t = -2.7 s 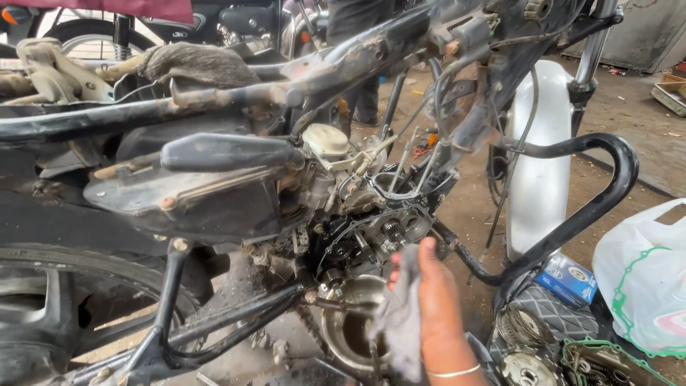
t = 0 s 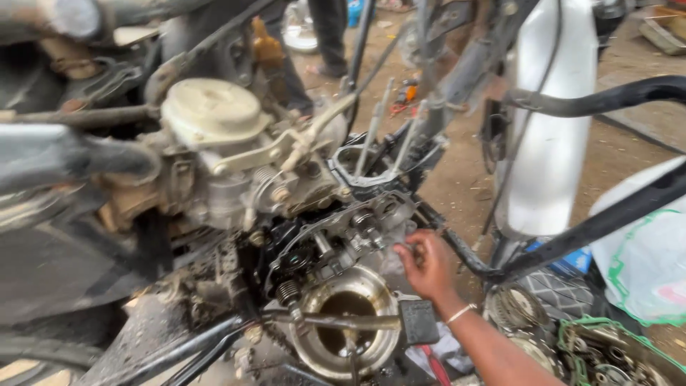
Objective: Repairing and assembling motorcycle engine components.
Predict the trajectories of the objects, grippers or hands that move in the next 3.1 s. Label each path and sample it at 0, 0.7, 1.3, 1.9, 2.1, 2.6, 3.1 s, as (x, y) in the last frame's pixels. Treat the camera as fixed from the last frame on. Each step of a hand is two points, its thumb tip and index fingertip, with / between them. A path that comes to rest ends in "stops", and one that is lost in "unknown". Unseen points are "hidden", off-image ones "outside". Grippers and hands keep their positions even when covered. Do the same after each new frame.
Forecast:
grey cloth rag: (394, 263) (446, 282) (361, 269) (265, 373) (302, 340) (290, 273) (290, 349)
left hand: outside/(87, 377) outside outside outside outside outside outside
right hand: (397, 247)/(409, 242) (460, 296)/(446, 259) (360, 270)/(370, 269) (276, 360)/(277, 348) (311, 350)/(322, 327) (300, 302)/(291, 290) (303, 361)/(302, 366)

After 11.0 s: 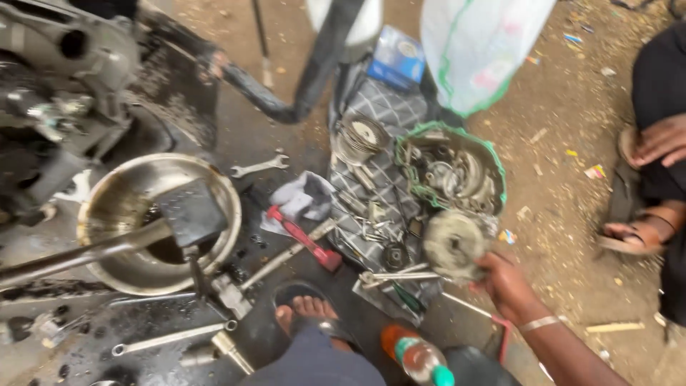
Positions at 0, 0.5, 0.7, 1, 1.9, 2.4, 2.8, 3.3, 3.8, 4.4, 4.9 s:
round metal clutch hub: (456, 244) (383, 181) (377, 204) stops
small dark rectangular oil strainer: hidden hidden hidden (430, 231) (254, 300) (246, 294) (239, 289) (231, 283) (246, 280) (244, 268) (248, 263)
plastic bottle of orange liquid with green cap: (416, 356) (416, 356) (416, 356) (416, 356) hidden hidden hidden (366, 226) (353, 210) (354, 222) (367, 214)
right hand: (480, 259)/(472, 255) (388, 199)/(382, 200) (386, 199)/(382, 205) (428, 242)/(433, 215) (391, 281)/(399, 276) unknown

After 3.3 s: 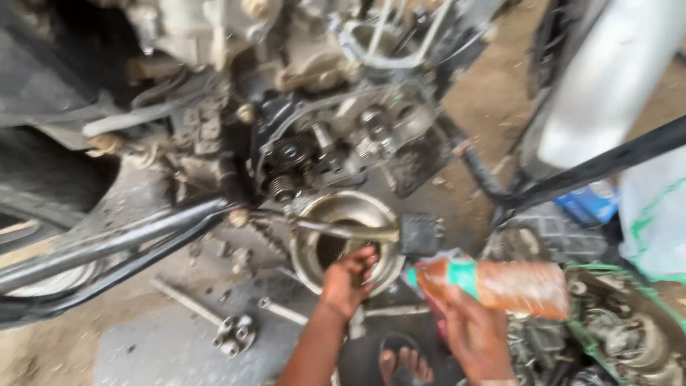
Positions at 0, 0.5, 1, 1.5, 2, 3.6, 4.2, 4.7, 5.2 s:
small dark rectangular oil strainer: (361, 270) (371, 275) (369, 266) (376, 264) hidden hidden (369, 207) (379, 197) (384, 187)
plastic bottle of orange liquid with green cap: (491, 285) (482, 268) (478, 277) (493, 277) (486, 283) hidden hidden hidden hidden
left hand: (358, 260)/(368, 251) (363, 248)/(387, 261) (372, 265)/(375, 253) (381, 270)/(382, 251) (355, 240)/(366, 259) (327, 291)/(328, 276) (371, 220)/(357, 210) (378, 201)/(370, 202) (384, 197)/(376, 192)
right hand: (459, 287)/(457, 264) (434, 272)/(438, 258) (445, 274)/(454, 251) (450, 274)/(459, 254) (451, 279)/(455, 262) unknown

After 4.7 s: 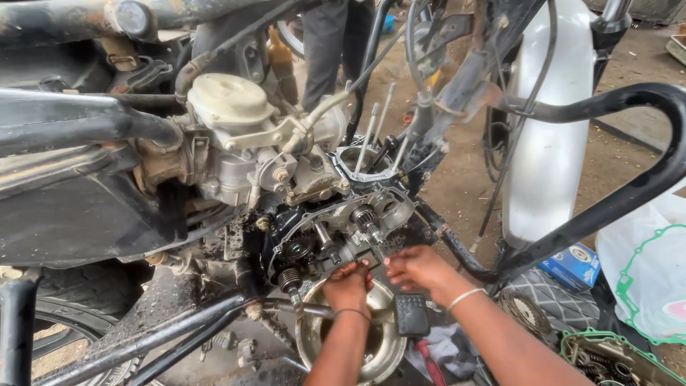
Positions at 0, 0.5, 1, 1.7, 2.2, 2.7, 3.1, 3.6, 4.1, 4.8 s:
left hand: (366, 263)/(359, 264) (371, 258)/(364, 254) (371, 253)/(369, 260) (370, 264)/(373, 270) (370, 264)/(374, 268) (370, 256)/(376, 268) (369, 263)/(377, 274) (365, 259)/(367, 258) (359, 251)/(360, 252) (350, 245)/(350, 241)
right hand: (388, 261)/(388, 264) (384, 249)/(384, 251) (383, 248)/(384, 253) (376, 250)/(382, 256) (374, 251)/(376, 255) (377, 252)/(378, 259) (379, 252)/(384, 257) (379, 269)/(374, 274) (411, 307)/(404, 306) (424, 308)/(420, 309)

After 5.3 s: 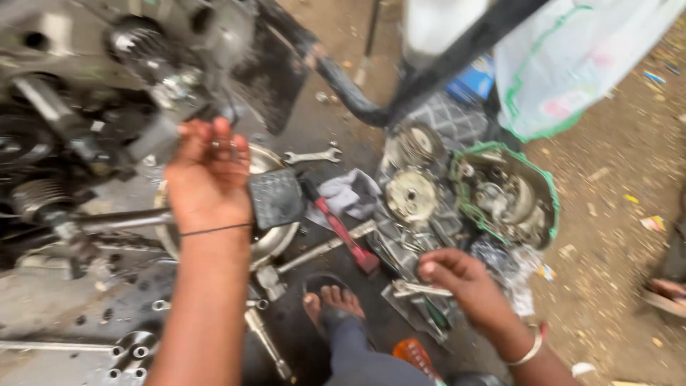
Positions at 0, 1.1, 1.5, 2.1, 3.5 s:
green-handled screwdriver: (434, 312) hidden hidden (349, 199) (284, 176)
left hand: (196, 127)/(190, 129) (243, 167)/(217, 140) (248, 162)/(226, 143) (245, 173)/(228, 155) (253, 163)/(247, 158)

